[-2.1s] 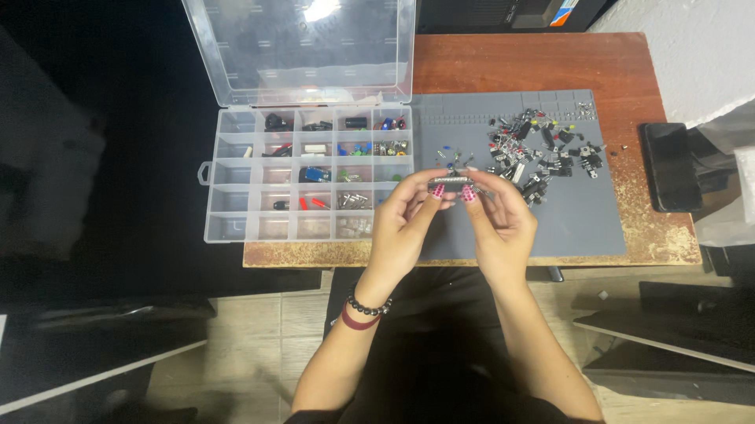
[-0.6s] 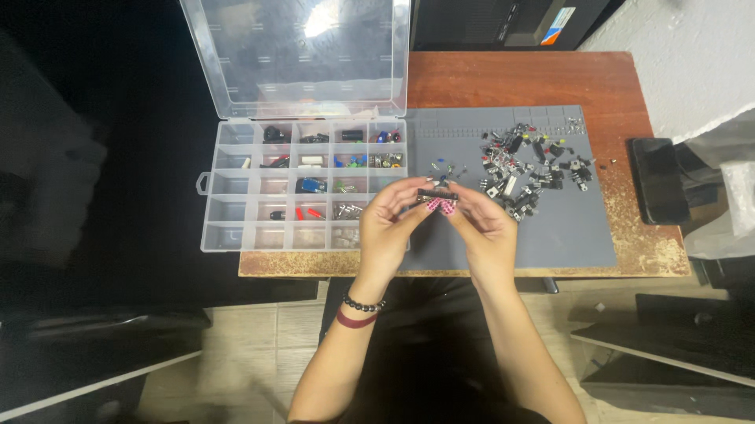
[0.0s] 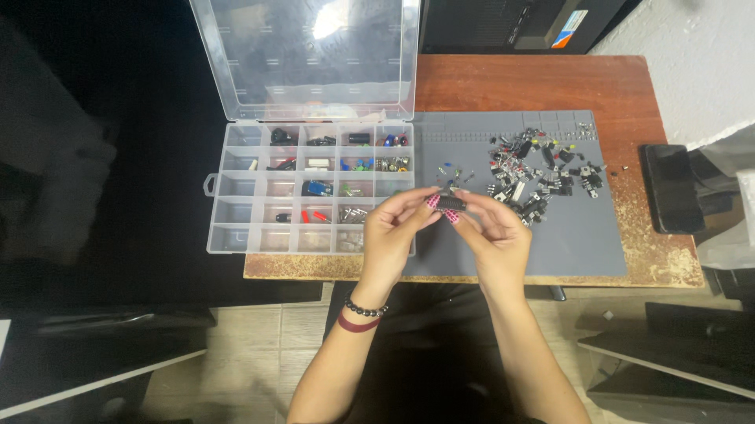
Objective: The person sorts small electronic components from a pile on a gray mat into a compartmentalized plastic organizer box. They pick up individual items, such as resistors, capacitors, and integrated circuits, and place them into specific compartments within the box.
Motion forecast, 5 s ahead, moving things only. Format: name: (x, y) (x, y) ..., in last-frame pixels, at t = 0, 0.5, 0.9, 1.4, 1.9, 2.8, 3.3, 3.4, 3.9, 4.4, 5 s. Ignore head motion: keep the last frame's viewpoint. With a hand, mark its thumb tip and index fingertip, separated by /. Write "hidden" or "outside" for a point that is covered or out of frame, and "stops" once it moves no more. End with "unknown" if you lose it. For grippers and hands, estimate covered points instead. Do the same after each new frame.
long black integrated circuit chip: (449, 203) (438, 206) (306, 147) (273, 136) (317, 135) (322, 143) stops
small black transistor with metal legs: hidden hidden hidden hidden hidden hidden hidden hidden (490, 191) (464, 210) (470, 215)
left hand: (437, 204)/(437, 186) (441, 211)/(436, 191) (302, 149)/(286, 152) (271, 116)/(262, 129) (311, 124)/(309, 124) (350, 191)/(356, 185) (389, 248)/(395, 239) (401, 252)/(408, 244) (437, 248)/(442, 234) (449, 209)/(466, 234) (455, 217)/(466, 208)
right hand: (449, 215)/(461, 196) (448, 217)/(454, 203) (481, 215)/(483, 204) (485, 215)/(486, 207) (497, 219)/(498, 211) (499, 201)/(509, 183) (495, 198)/(499, 190) (490, 198)/(496, 191) (497, 189)/(500, 185) (473, 215)/(474, 211) (485, 215)/(464, 236)

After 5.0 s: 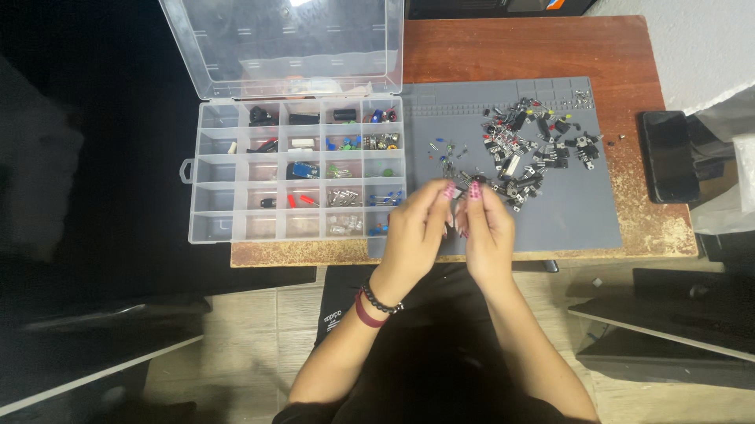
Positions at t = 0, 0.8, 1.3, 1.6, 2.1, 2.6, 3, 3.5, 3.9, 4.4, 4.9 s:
small black transistor with metal legs: (461, 192) (457, 191) (422, 204) (406, 216) (251, 193) hidden hidden hidden (269, 198) stops
slim black component: hidden hidden hidden hidden hidden hidden hidden (534, 183) (528, 162) (459, 178) (451, 185)
left hand: (445, 194)/(457, 184) (441, 200)/(443, 185) (414, 207)/(416, 193) (397, 218)/(392, 197) (252, 191)/(252, 184) (246, 181)/(244, 181) (267, 186)/(268, 184) (307, 193)/(311, 192) (381, 188)/(385, 176) (444, 180)/(451, 190) (445, 171)/(442, 207)
right hand: (477, 190)/(456, 213) (469, 189)/(446, 193) (429, 210)/(424, 201) (414, 227)/(416, 198) (475, 202)/(477, 188) (548, 187)/(575, 167) (520, 194)/(534, 174) (521, 191)/(529, 184) (526, 170)/(535, 160) (468, 174)/(468, 177) (462, 169)/(444, 198)

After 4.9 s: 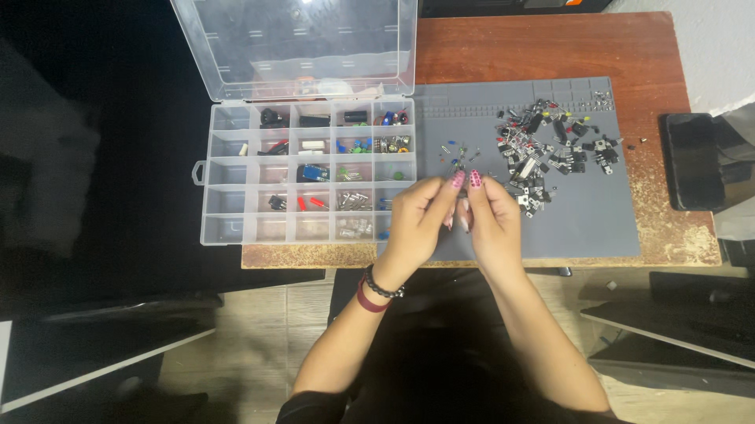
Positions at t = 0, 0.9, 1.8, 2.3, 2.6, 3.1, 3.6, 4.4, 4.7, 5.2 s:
slim black component: (464, 193) (462, 193) (468, 198) (457, 210) (453, 215) (454, 210) (439, 211) (270, 149) stops
left hand: (458, 179)/(454, 216) (441, 180)/(451, 215) (465, 201)/(461, 194) (443, 197)/(450, 230) (444, 195)/(441, 242) (451, 217)/(445, 209) (436, 217)/(434, 205) (262, 152)/(254, 142) (276, 182)/(272, 183) (363, 227)/(365, 221)
right hand: (475, 177)/(456, 206) (483, 181)/(458, 199) (487, 192)/(477, 201) (478, 205)/(468, 221) (472, 203)/(462, 221) (461, 198)/(473, 225) (456, 204)/(447, 219) (458, 218)/(460, 223) (493, 202)/(495, 203) (513, 175)/(525, 165)

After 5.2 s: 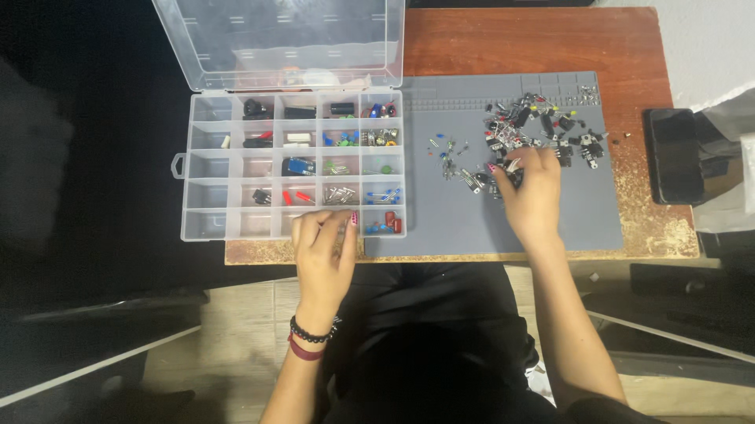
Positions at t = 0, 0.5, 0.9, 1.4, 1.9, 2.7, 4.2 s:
white rectangular ceramic resistor: (513, 165) (513, 165) (514, 164) (515, 158) (507, 156) (429, 189) (436, 188)
left hand: (350, 223)/(352, 216) (355, 220)/(358, 215) (353, 219)/(356, 214) (358, 220)/(361, 215) (369, 219)/(372, 214) (427, 201)/(427, 192) (439, 199)/(438, 175)
right hand: (500, 169)/(512, 160) (497, 172)/(504, 163) (499, 172)/(519, 159) (517, 165)/(520, 153) (512, 169)/(520, 148) (443, 193)/(447, 181) (459, 184)/(443, 204)

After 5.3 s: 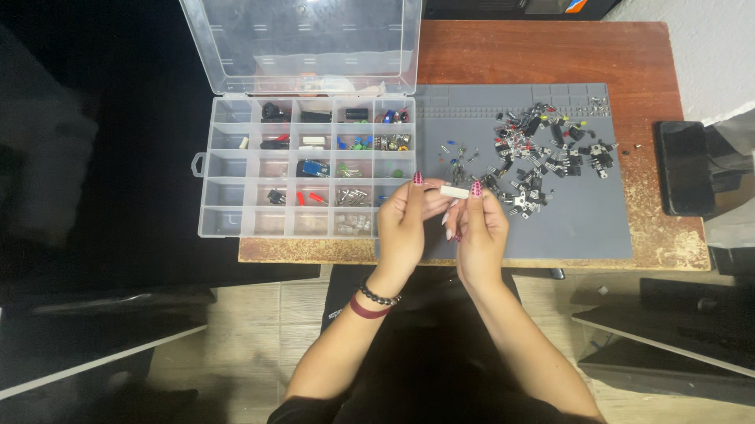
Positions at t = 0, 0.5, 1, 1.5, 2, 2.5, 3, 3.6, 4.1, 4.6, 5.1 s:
left hand: (419, 182)/(444, 183) (431, 186)/(443, 182) (431, 184)/(442, 177) (419, 183)/(435, 177) (445, 196)/(451, 179) (436, 195)/(441, 179) (443, 197)/(442, 178) (440, 198)/(442, 181) (436, 194)/(437, 176) (436, 186)/(458, 176) (452, 199)/(459, 183)
right hand: (479, 190)/(458, 205) (476, 191)/(456, 205) (475, 187)/(462, 201) (475, 186)/(462, 200) (477, 187)/(462, 203) (473, 190)/(471, 183) (466, 192)/(469, 184) (462, 191)/(467, 202) (471, 194)/(458, 186) (476, 192)/(490, 187) (468, 201)/(487, 210)

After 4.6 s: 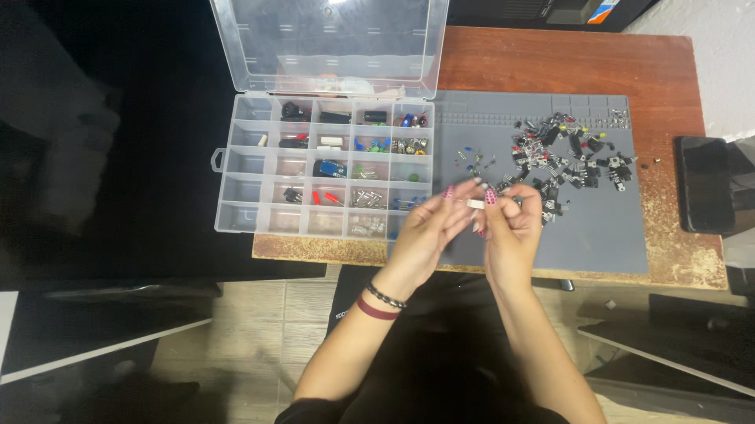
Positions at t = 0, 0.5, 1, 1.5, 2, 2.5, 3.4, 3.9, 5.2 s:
white rectangular ceramic resistor: (478, 204) (475, 207) (464, 206) (335, 129) (334, 134) stops
black cylindrical capacitor: hidden hidden hidden hidden hidden (544, 146) (479, 198) (462, 198) (396, 158)
left hand: (453, 190)/(476, 181) (469, 204)/(477, 188) (454, 197)/(460, 197) (322, 117)/(327, 119) (333, 126)/(332, 127) (423, 152)/(428, 144) (475, 204)/(475, 181) (464, 206)/(457, 184) (396, 163)/(394, 156)
right hand: (492, 198)/(506, 194) (484, 206)/(503, 217) (487, 206)/(492, 209) (512, 202)/(529, 197) (549, 137)/(572, 135) (536, 155)/(564, 143) (501, 193)/(472, 196) (484, 201)/(473, 207) (474, 208)/(495, 182)

